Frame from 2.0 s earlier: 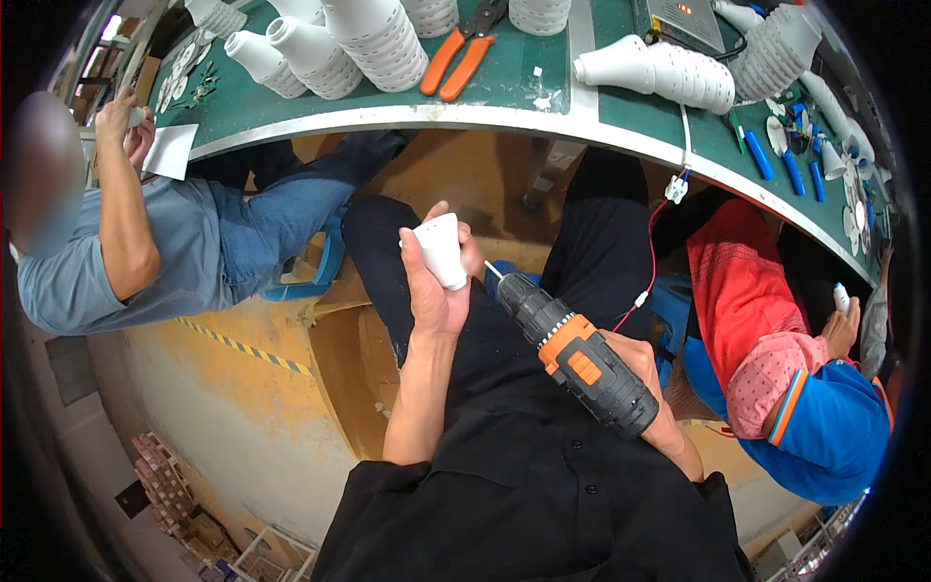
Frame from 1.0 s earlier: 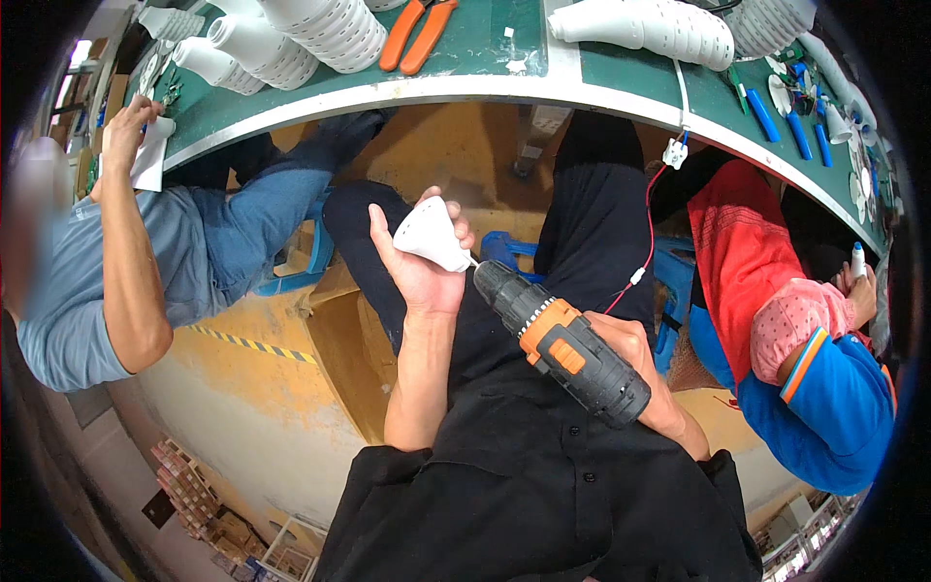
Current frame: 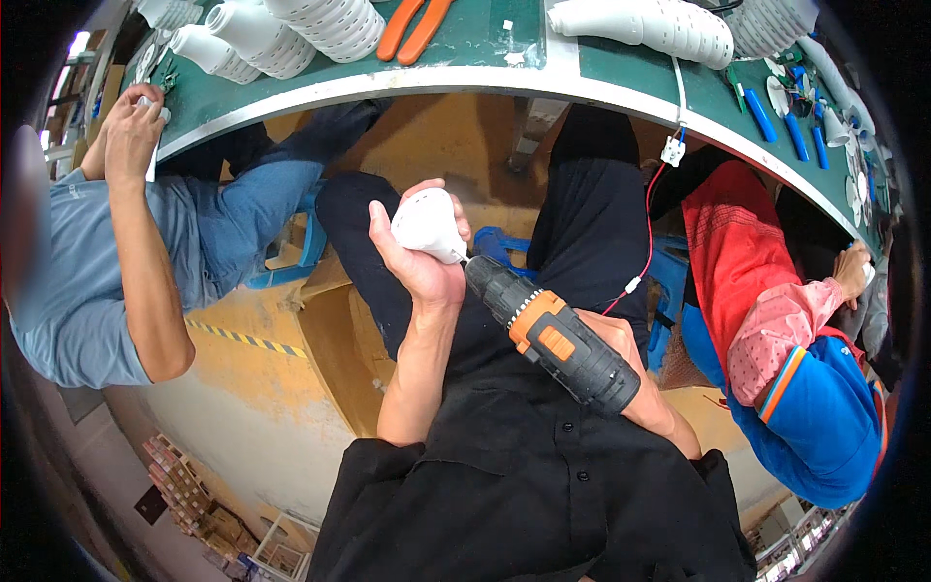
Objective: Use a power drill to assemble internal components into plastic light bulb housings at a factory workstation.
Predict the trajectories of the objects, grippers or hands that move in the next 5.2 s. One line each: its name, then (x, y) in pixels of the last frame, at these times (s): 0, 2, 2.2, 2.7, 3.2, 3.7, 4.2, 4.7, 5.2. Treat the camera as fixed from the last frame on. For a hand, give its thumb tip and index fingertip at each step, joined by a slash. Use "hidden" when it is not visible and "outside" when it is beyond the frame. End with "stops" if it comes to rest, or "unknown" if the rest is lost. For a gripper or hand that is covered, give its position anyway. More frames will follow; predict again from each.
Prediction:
black and orange power drill: (554, 338) (554, 344) (552, 344) (518, 339) (577, 335) (566, 335) (561, 334) (558, 331) (556, 329)
white plastic bulb housing: (429, 226) (423, 231) (418, 231) (405, 228) (444, 202) (420, 219) (418, 218) (415, 221) (412, 224)
left hand: (370, 208)/(438, 184) (362, 214)/(432, 187) (360, 215)/(430, 187) (346, 210)/(410, 179) (374, 186)/(450, 157) (361, 203)/(433, 174) (358, 203)/(431, 175) unknown
right hand: (556, 365)/(556, 334) (552, 366)/(558, 344) (550, 365)/(555, 342) (534, 371)/(546, 349) (563, 359)/(565, 342) (556, 359)/(554, 345) (553, 357)/(551, 341) (549, 356)/(548, 337) (547, 352)/(545, 332)

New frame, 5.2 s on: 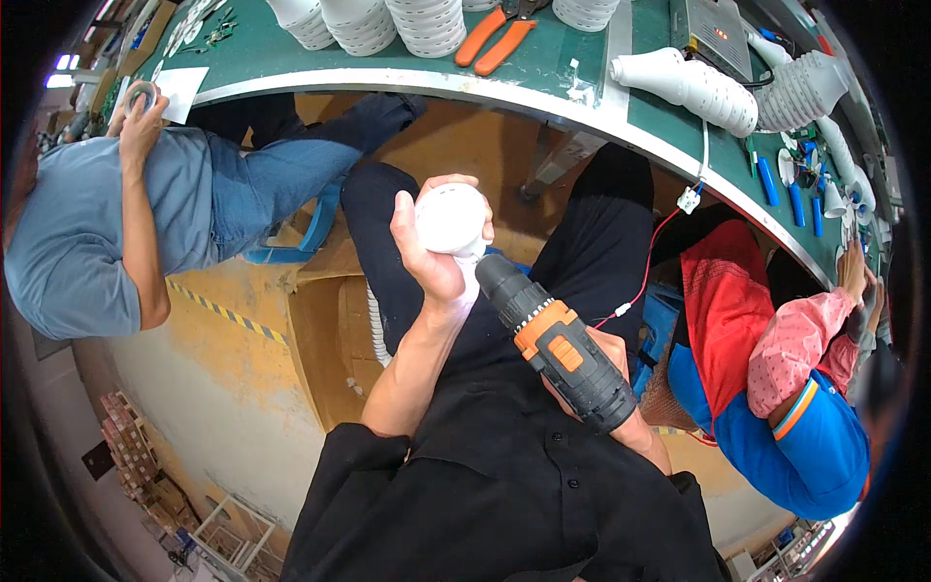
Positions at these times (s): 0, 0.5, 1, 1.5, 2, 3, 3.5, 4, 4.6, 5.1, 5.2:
black and orange power drill: (561, 345) (561, 339) (558, 344) (558, 349) (556, 350) (558, 367) (584, 348) (579, 348) (566, 341) (561, 319) (561, 314)
white plastic bulb housing: (451, 221) (458, 223) (456, 221) (451, 219) (446, 216) outside outside hidden hidden hidden hidden
white plastic bulb housing: (642, 70) (642, 70) (642, 70) (642, 70) (642, 70) (642, 70) (642, 70) (642, 70) (642, 70) (626, 71) (610, 66)
right hand: (549, 366)/(551, 347) (550, 365)/(552, 346) (547, 367)/(555, 349) (548, 373)/(554, 351) (545, 375)/(553, 353) (561, 378)/(565, 356) (577, 370)/(587, 349) (573, 364)/(583, 345) (572, 363)/(575, 336) (566, 356)/(573, 334) (566, 352)/(572, 333)

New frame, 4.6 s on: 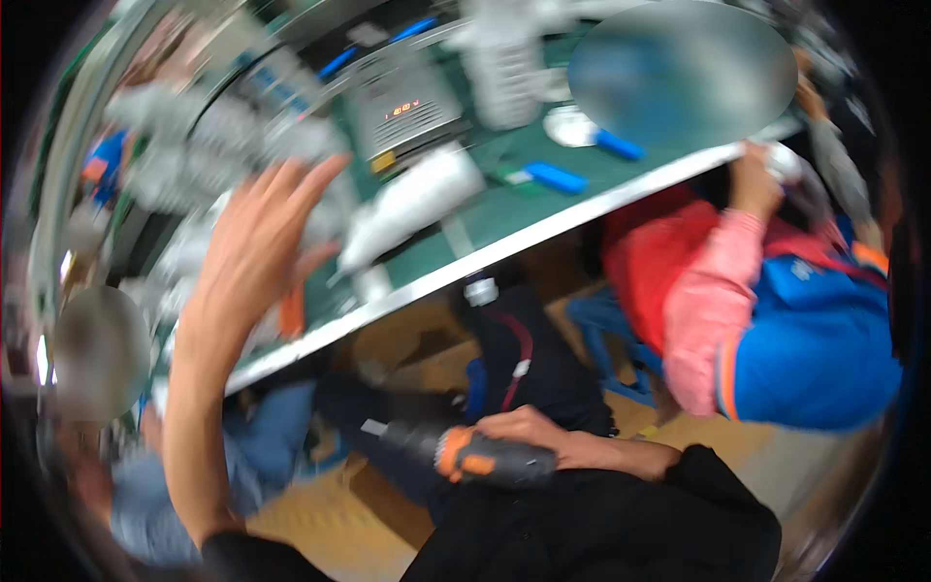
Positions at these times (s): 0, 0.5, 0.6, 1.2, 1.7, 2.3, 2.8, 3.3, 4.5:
black and orange power drill: (473, 455) (453, 448) (449, 445) (445, 437) (447, 458) (433, 487) (492, 473) (471, 464) (481, 458)
white plastic bulb housing: (367, 242) (359, 249) (347, 260) (301, 359) (350, 431) (340, 453) (349, 423) (338, 433) (346, 431)
left hand: (324, 245)/(335, 165) (372, 255)/(353, 203) (366, 262)/(346, 206) (318, 369)/(297, 338) (311, 426)/(343, 394) (311, 455)/(335, 418) (307, 424)/(332, 388) (300, 440)/(324, 402) (312, 439)/(333, 403)
right hand: (489, 465)/(478, 447) (475, 467)/(477, 446) (472, 465)/(475, 446) (470, 459)/(466, 437) (473, 477)/(454, 454) (459, 499)/(447, 477) (496, 489)/(482, 469) (482, 482)/(463, 472) (489, 484)/(474, 466)

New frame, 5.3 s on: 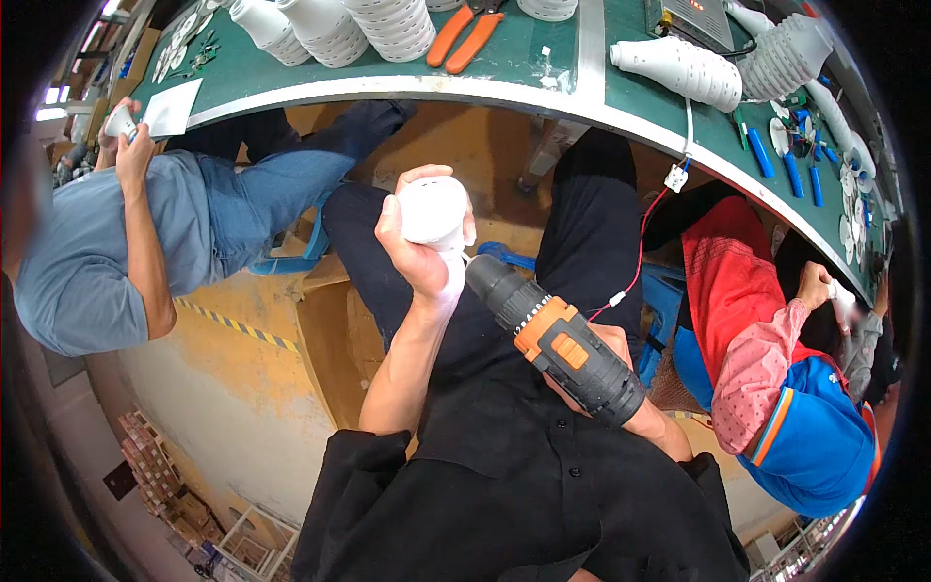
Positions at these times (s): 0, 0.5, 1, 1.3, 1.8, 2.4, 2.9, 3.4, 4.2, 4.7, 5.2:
black and orange power drill: (560, 340) (558, 339) (557, 334) (558, 338) (559, 342) (564, 344) (574, 359) (556, 347) (577, 335) (557, 337) (532, 321)
white plastic bulb housing: (435, 214) (433, 214) (445, 213) (440, 210) (435, 208) (424, 197) (363, 187) outside outside outside outside
white plastic bulb housing: (640, 57) (640, 57) (640, 57) (640, 57) (640, 57) (640, 57) (640, 57) (640, 57) (640, 57) (641, 63) (588, 50)
left hand: (384, 199)/(447, 171) (386, 199)/(448, 172) (389, 196)/(455, 169) (386, 197)/(453, 169) (384, 193)/(450, 166) (368, 185)/(439, 159) (420, 219)/(371, 121) unknown
right hand: (549, 366)/(550, 350) (549, 364)/(551, 349) (547, 361)/(550, 344) (546, 362)/(549, 343) (548, 368)/(552, 345) (554, 381)/(558, 362) (563, 370)/(572, 348) (558, 363)/(564, 342) (578, 353)/(585, 332) (570, 359)/(572, 335) (547, 357)/(555, 332)

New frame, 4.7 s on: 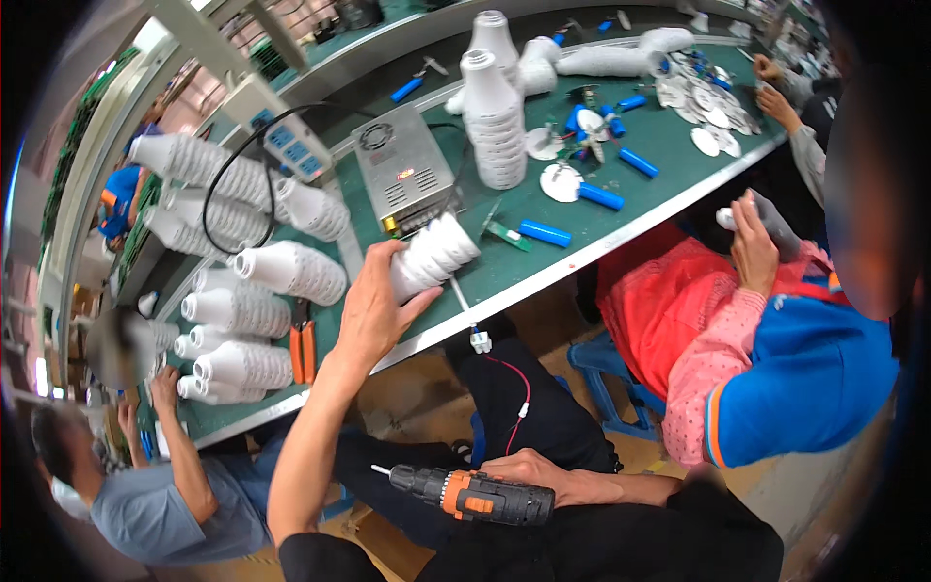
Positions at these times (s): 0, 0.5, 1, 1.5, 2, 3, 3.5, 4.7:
black and orange power drill: (473, 496) (456, 493) (458, 487) (498, 484) (494, 490) (460, 509) stops
white plastic bulb housing: (399, 279) (370, 296) (314, 385) (389, 460) (373, 458) (363, 464) (351, 472) (359, 464)
left hand: (438, 299)/(408, 251) (394, 298)/(365, 252) (343, 388)/(297, 354) (348, 453)/(379, 427) (329, 465)/(363, 432) (317, 462)/(355, 433) (306, 478)/(341, 442) (315, 470)/(350, 434)
right hand: (493, 504)/(485, 488) (484, 507)/(479, 489) (484, 502)/(483, 488) (504, 500)/(492, 487) (498, 505)/(488, 489) (492, 523)/(468, 498) (482, 523)/(467, 504) (476, 515)/(464, 497)

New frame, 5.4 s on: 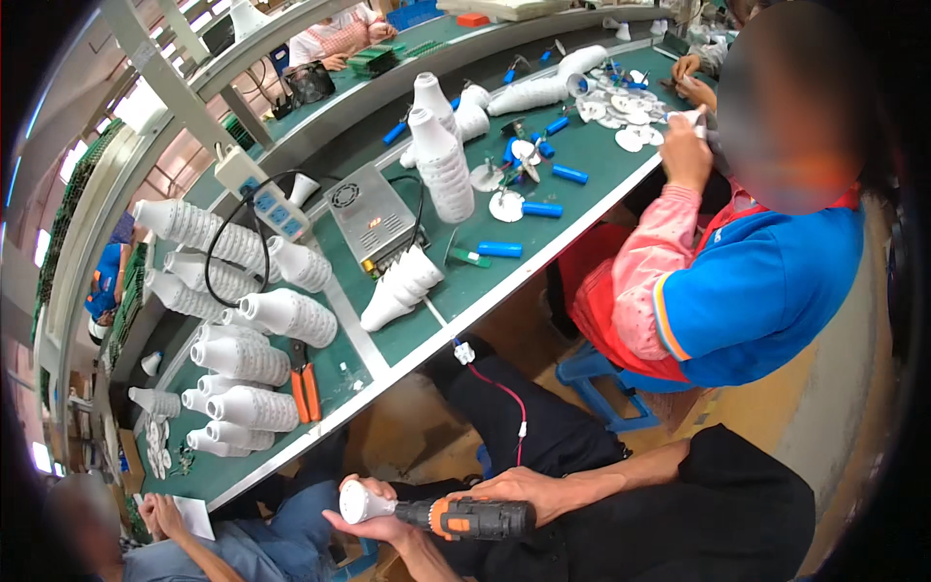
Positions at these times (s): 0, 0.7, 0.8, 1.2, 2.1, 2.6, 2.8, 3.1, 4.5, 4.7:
black and orange power drill: (465, 519) (495, 504) (496, 506) (498, 505) (501, 502) (499, 503) (499, 502) (500, 500) (490, 505) (490, 504)
left hand: (321, 515)/(353, 481) (322, 504)/(358, 461) (322, 511)/(357, 469) (327, 508)/(362, 469) (330, 509)/(362, 472) (331, 508)/(361, 469) (331, 508)/(361, 470) (332, 508)/(361, 470) (336, 513)/(364, 475) (337, 515)/(366, 476)
right hand: (494, 531)/(447, 497) (503, 519)/(473, 503) (506, 521)/(476, 505) (504, 523)/(484, 510) (510, 521)/(481, 501) (508, 519)/(478, 501) (509, 519)/(478, 501) (508, 517)/(478, 500) (502, 519)/(480, 507) (504, 522)/(473, 502)

